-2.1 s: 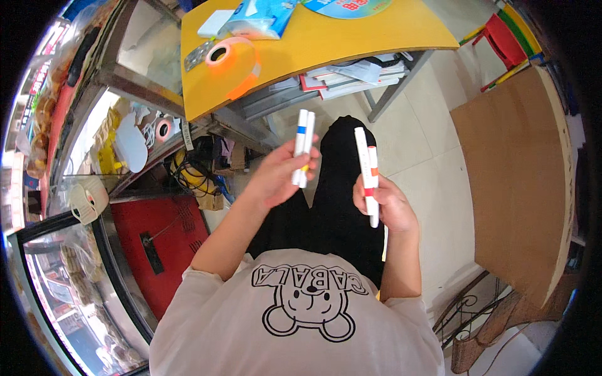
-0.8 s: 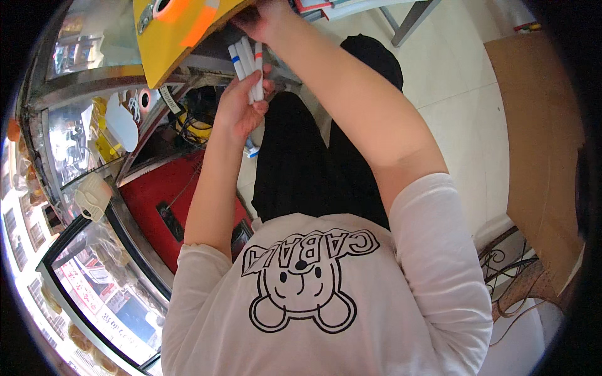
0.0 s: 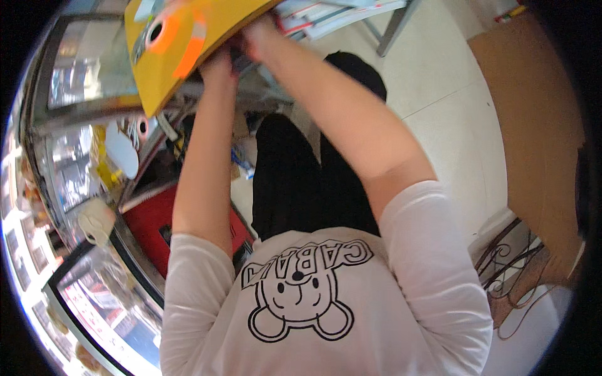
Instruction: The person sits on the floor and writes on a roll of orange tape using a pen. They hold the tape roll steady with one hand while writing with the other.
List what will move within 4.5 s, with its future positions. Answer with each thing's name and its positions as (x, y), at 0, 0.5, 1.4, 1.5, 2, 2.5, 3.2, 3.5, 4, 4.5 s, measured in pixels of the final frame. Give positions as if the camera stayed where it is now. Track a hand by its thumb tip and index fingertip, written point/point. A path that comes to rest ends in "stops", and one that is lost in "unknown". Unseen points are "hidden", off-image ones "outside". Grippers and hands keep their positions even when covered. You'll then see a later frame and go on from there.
roll of orange label tape: (160, 34) (160, 34) (160, 34) (160, 34) (163, 37) (177, 32) (174, 34) (170, 35) stops
grey pen: hidden hidden hidden hidden (466, 49) outside outside outside outside outside
left hand: (225, 35)/(214, 27) (261, 68)/(228, 55) (313, 86)/(306, 75) (322, 109)/(319, 91) (184, 51)/(174, 45) (204, 44)/(207, 32) (217, 69)/(202, 47) (207, 67)/(200, 42) (205, 66)/(200, 41) (206, 70)/(206, 43)
right hand: (231, 3)/(222, 4) outside/(410, 1) outside outside (465, 70)/(466, 74) outside unknown

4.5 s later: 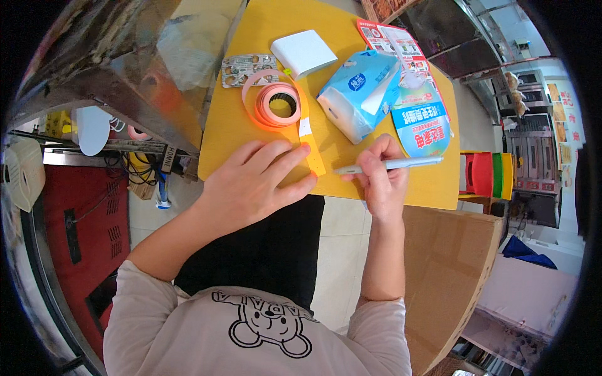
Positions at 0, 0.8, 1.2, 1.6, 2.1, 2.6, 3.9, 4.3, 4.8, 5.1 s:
grey pen: (389, 164) (375, 175) (377, 177) (378, 175) (380, 175) (382, 172) (384, 172) (382, 167) (375, 166) (375, 165)
right hand: (363, 150)/(360, 150) (327, 156)/(348, 174) (327, 157)/(348, 174) (328, 155)/(350, 174) (330, 156)/(352, 175) (335, 153)/(354, 172) (336, 154)/(356, 173) (337, 147)/(353, 167) (327, 144)/(344, 164) (327, 145)/(344, 165)

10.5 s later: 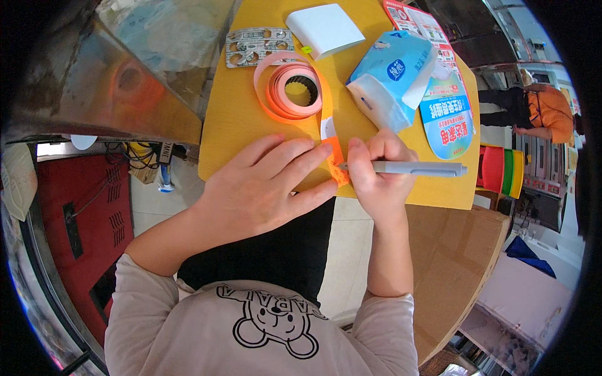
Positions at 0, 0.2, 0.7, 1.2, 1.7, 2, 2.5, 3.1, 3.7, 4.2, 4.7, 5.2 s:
grey pen: (404, 167) (413, 164) (407, 167) (408, 166) (408, 168) (410, 169) (421, 170) (420, 160) (404, 169) stops
right hand: (352, 141)/(371, 166) (360, 139)/(375, 163) (353, 140)/(373, 164) (354, 139)/(374, 162) (356, 140)/(377, 164) (363, 138)/(380, 163) (387, 134)/(394, 162) (379, 132)/(388, 155) (352, 143)/(372, 167) stops

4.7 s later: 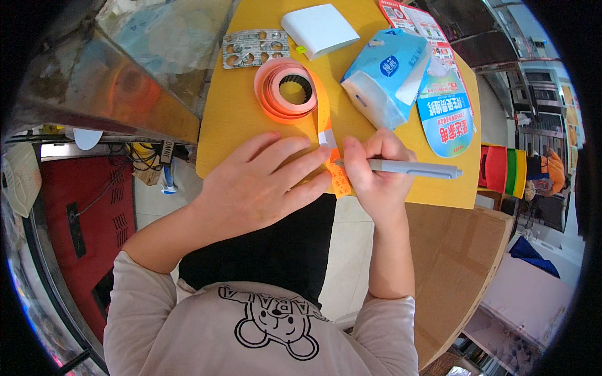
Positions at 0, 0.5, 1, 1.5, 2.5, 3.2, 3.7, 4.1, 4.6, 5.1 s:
right hand: (347, 141)/(369, 166) (349, 142)/(370, 167) (355, 140)/(374, 165) (352, 140)/(374, 164) (360, 139)/(378, 164) (351, 142)/(370, 167) (342, 145)/(366, 170) (345, 145)/(369, 170) (347, 146)/(370, 173) (358, 145)/(376, 169)

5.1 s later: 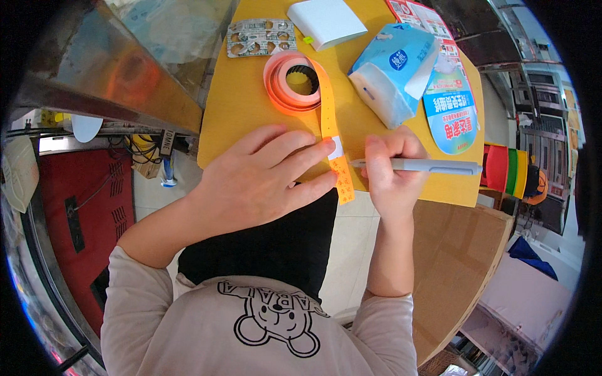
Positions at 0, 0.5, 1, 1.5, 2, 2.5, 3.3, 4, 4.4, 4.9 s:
grey pen: (418, 165) (409, 169) (410, 167) (411, 168) (396, 172) (419, 154) (407, 161) stops
right hand: (364, 139)/(381, 164) (356, 138)/(378, 166) (358, 137)/(379, 164) (359, 139)/(380, 165) (356, 143)/(368, 130) (368, 130)/(380, 142) (354, 138)/(377, 160) (357, 138)/(378, 162) (359, 136)/(379, 159) (361, 134)/(380, 157)

